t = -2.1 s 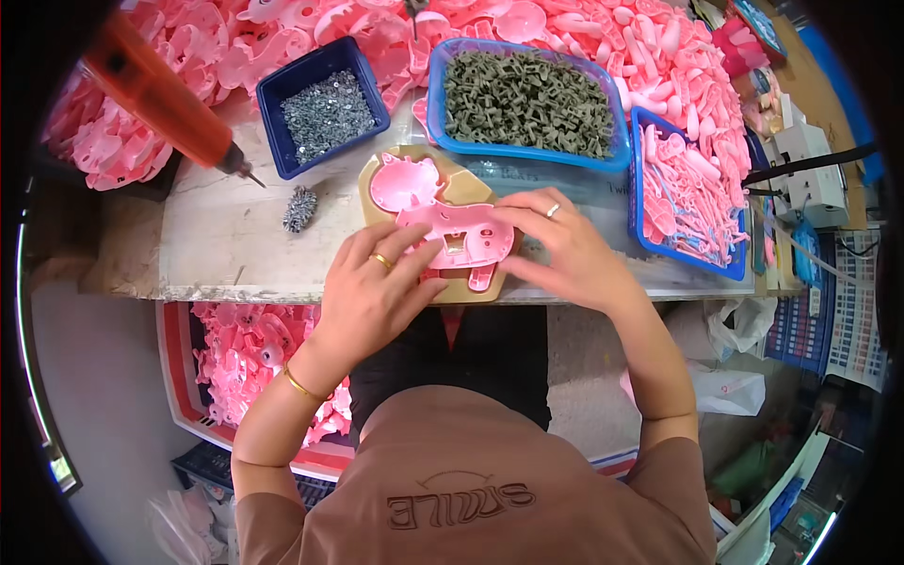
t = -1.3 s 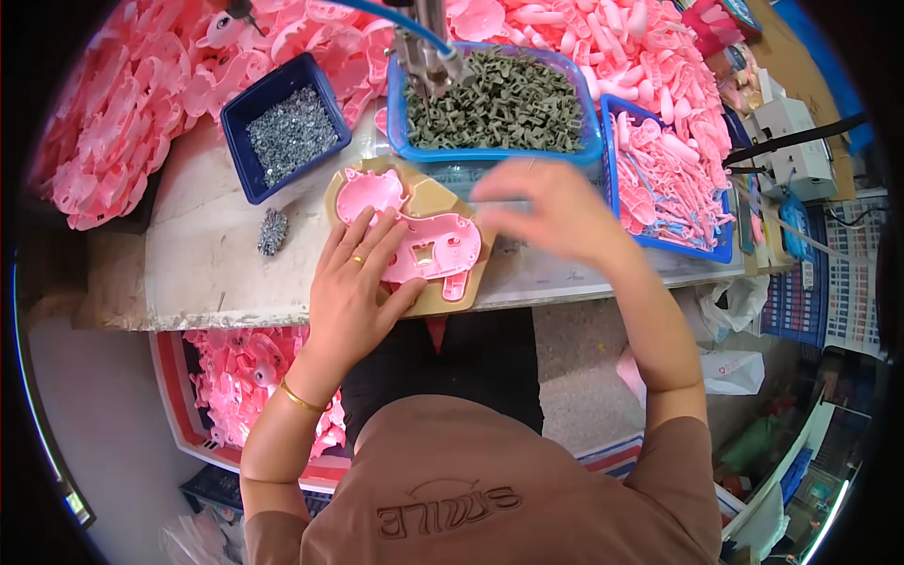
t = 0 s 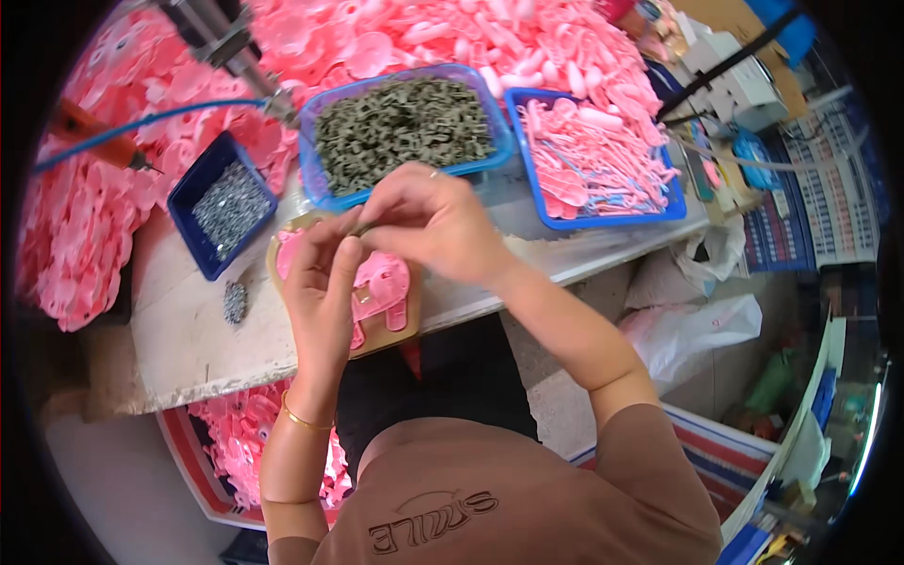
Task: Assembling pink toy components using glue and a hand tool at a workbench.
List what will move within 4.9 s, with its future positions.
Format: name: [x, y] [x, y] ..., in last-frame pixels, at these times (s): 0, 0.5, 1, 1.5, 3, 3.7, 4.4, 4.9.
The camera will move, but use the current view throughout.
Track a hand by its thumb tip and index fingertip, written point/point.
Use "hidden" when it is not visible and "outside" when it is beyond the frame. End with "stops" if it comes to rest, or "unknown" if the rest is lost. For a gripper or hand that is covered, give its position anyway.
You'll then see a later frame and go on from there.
small olive-grey plastic clip: [362, 229] [351, 249] [360, 259] [371, 257] [336, 298] [337, 298] [338, 299] [327, 303]
thin pink lever with ring end: hidden hidden hidden [464, 201] [349, 296] [355, 293] [363, 288] [337, 301]
orange electric screwdriver: [96, 137] [96, 137] [96, 137] [96, 137] [96, 137] [96, 137] [96, 137] [123, 153]
left hand: [351, 242]/[350, 220] [328, 248]/[335, 239] [338, 255]/[348, 247] [352, 243]/[363, 247] [287, 284]/[294, 273] [357, 328]/[346, 302] [359, 328]/[347, 301] [329, 309]/[318, 287]
right hand: [369, 236]/[364, 217] [587, 144]/[584, 133] [605, 143]/[605, 138] [502, 201]/[510, 191] [362, 300]/[357, 285] [384, 287]/[375, 271] [391, 280]/[394, 271] [167, 223]/[171, 174]

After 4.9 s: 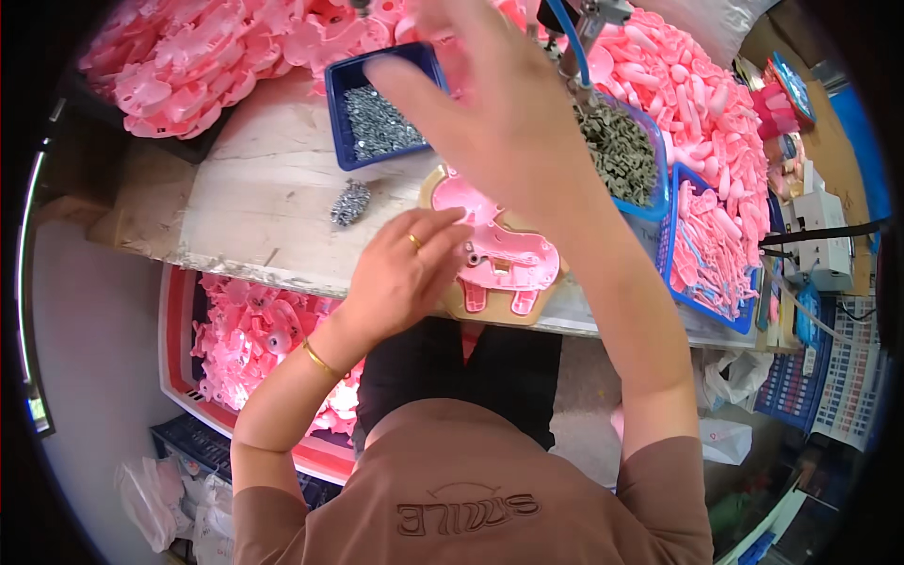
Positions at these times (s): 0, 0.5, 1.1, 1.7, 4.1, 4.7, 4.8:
orange electric screwdriver: [319, 29] [378, 21] [451, 45] [539, 80] [323, 62] stops
black and silver pneumatic tool with blue hose: [586, 28] [586, 28] [586, 28] hidden [557, 35] [584, 149] [582, 150]
left hand: [460, 260]/[465, 235] [391, 135]/[390, 128] [428, 157]/[426, 150] [485, 233]/[476, 220] [489, 300]/[497, 258] stops
right hand: [383, 76]/[412, 34] outside [406, 47]/[410, 55] [458, 80]/[464, 37] unknown

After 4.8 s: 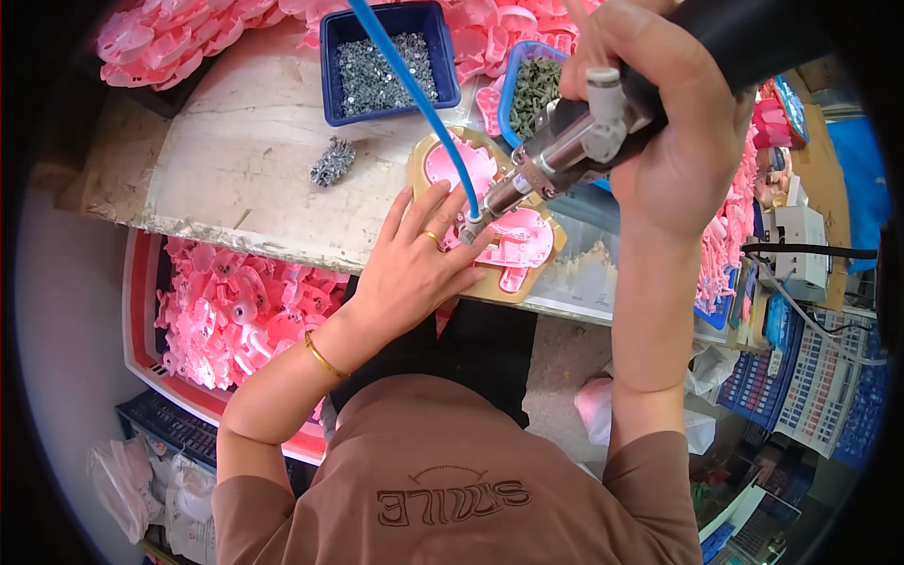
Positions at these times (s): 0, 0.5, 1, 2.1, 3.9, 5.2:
pink toy leg piece: hidden hidden hidden [693, 116] [518, 256] [516, 257]
black and silver pneumatic tool with blue hose: [593, 130] [569, 153] [650, 86] [560, 29] stops
left hand: [474, 275]/[485, 235] [475, 275]/[490, 231] [476, 269]/[484, 231] [289, 334]/[291, 277] [453, 284]/[459, 269] [190, 115]/[198, 109]
right hand: outside [551, 48]/outside unknown

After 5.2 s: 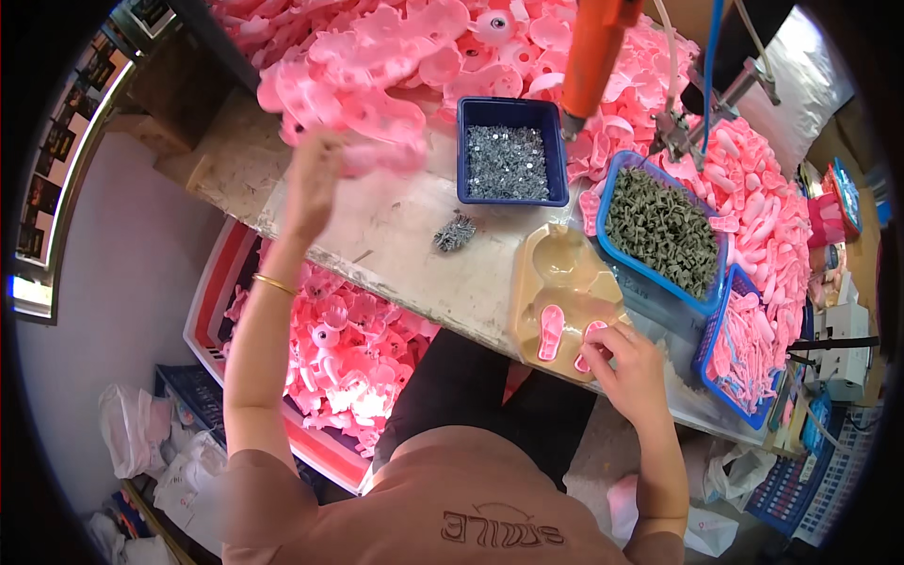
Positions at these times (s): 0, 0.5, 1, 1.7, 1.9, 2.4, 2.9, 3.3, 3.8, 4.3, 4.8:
pink toy body shell: hidden [404, 176] [368, 179] [582, 290] [557, 291] [573, 306] [562, 298] stops
small olive-grey plastic clip: hidden hidden hidden hidden hidden hidden hidden hidden [610, 296] [593, 311] [592, 311]
bunch of pink toy shells: [346, 113] [337, 163] [357, 168] stops
left hand: [333, 151]/[340, 147] [353, 223]/[362, 219] [303, 221]/[318, 200] [505, 305]/[495, 229] [537, 343]/[543, 260] [571, 343]/[588, 285] unknown
right hand: [588, 350]/[593, 343] [590, 351]/[596, 345] [585, 345]/[589, 338] [600, 351]/[605, 318] [573, 352]/[575, 318] [594, 353]/[615, 312] [632, 305]/[639, 283] [650, 237]/[653, 230] [619, 302]/[628, 292] [744, 336]/[747, 333] [749, 349]/[748, 354]

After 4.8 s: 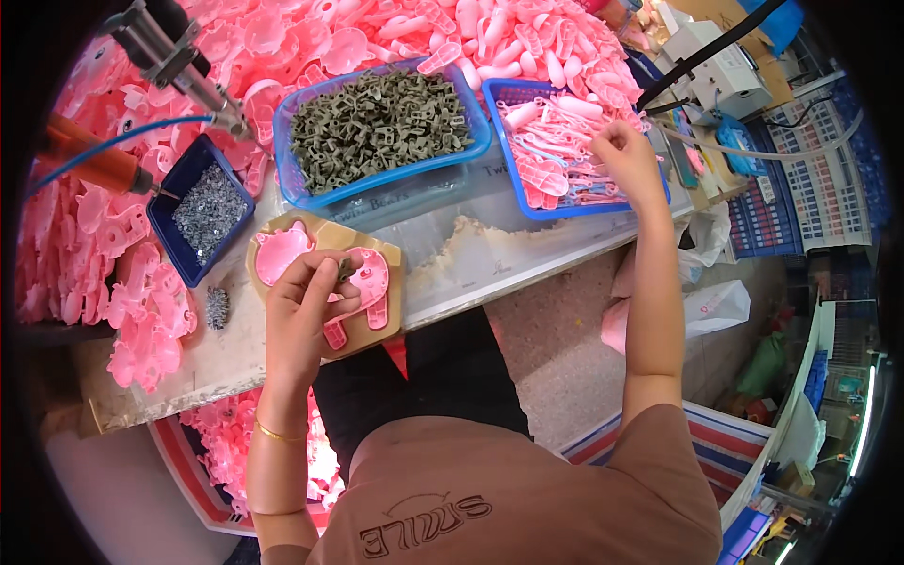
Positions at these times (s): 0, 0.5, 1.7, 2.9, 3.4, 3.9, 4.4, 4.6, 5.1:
small olive-grey plastic clip: [346, 268] [327, 271] [319, 284] [314, 293] [312, 299] stops
thin pink lever with ring end: hidden hidden [350, 269] [333, 288] [325, 298] [334, 294] [342, 291] [342, 287] [329, 295]
left hand: [330, 261]/[348, 254] [308, 253]/[333, 245] [314, 255]/[340, 254] [273, 276]/[293, 261] [290, 309]/[289, 298] [335, 330]/[322, 306] [339, 331]/[323, 302] [338, 333]/[333, 299] [330, 333]/[318, 298]
right hand: [590, 140]/[594, 145] [600, 134]/[602, 128] [391, 262]/[383, 259] [347, 288]/[334, 273] [342, 299]/[338, 285] [353, 291]/[346, 283] [371, 279]/[375, 271] [376, 276]/[378, 272] [147, 262]/[133, 207]

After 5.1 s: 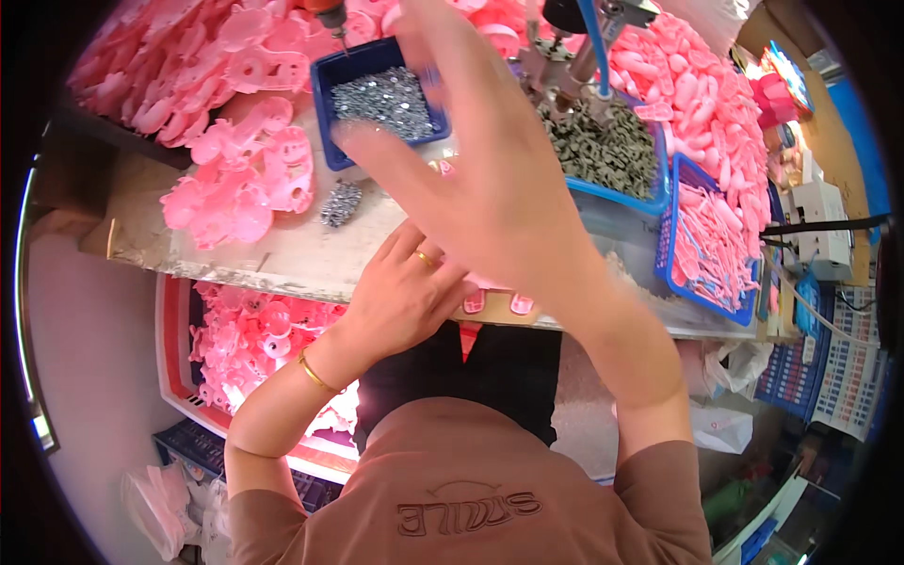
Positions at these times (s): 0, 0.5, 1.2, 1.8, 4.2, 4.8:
orange electric screwdriver: [328, 11] [372, 31] [463, 19] [537, 78] [257, 58] hidden
black and silver pneumatic tool with blue hose: [582, 40] [582, 40] [582, 40] hidden [591, 22] [589, 149]
left hand: [462, 292]/[471, 255] [379, 138]/[370, 128] [384, 138]/[389, 131] [482, 242]/[476, 227] [487, 301]/[502, 262] [494, 299]/[506, 255]
right hand: [373, 110]/[402, 40] [311, 5]/outside [391, 32]/[399, 32] [439, 139]/[426, 96] unknown

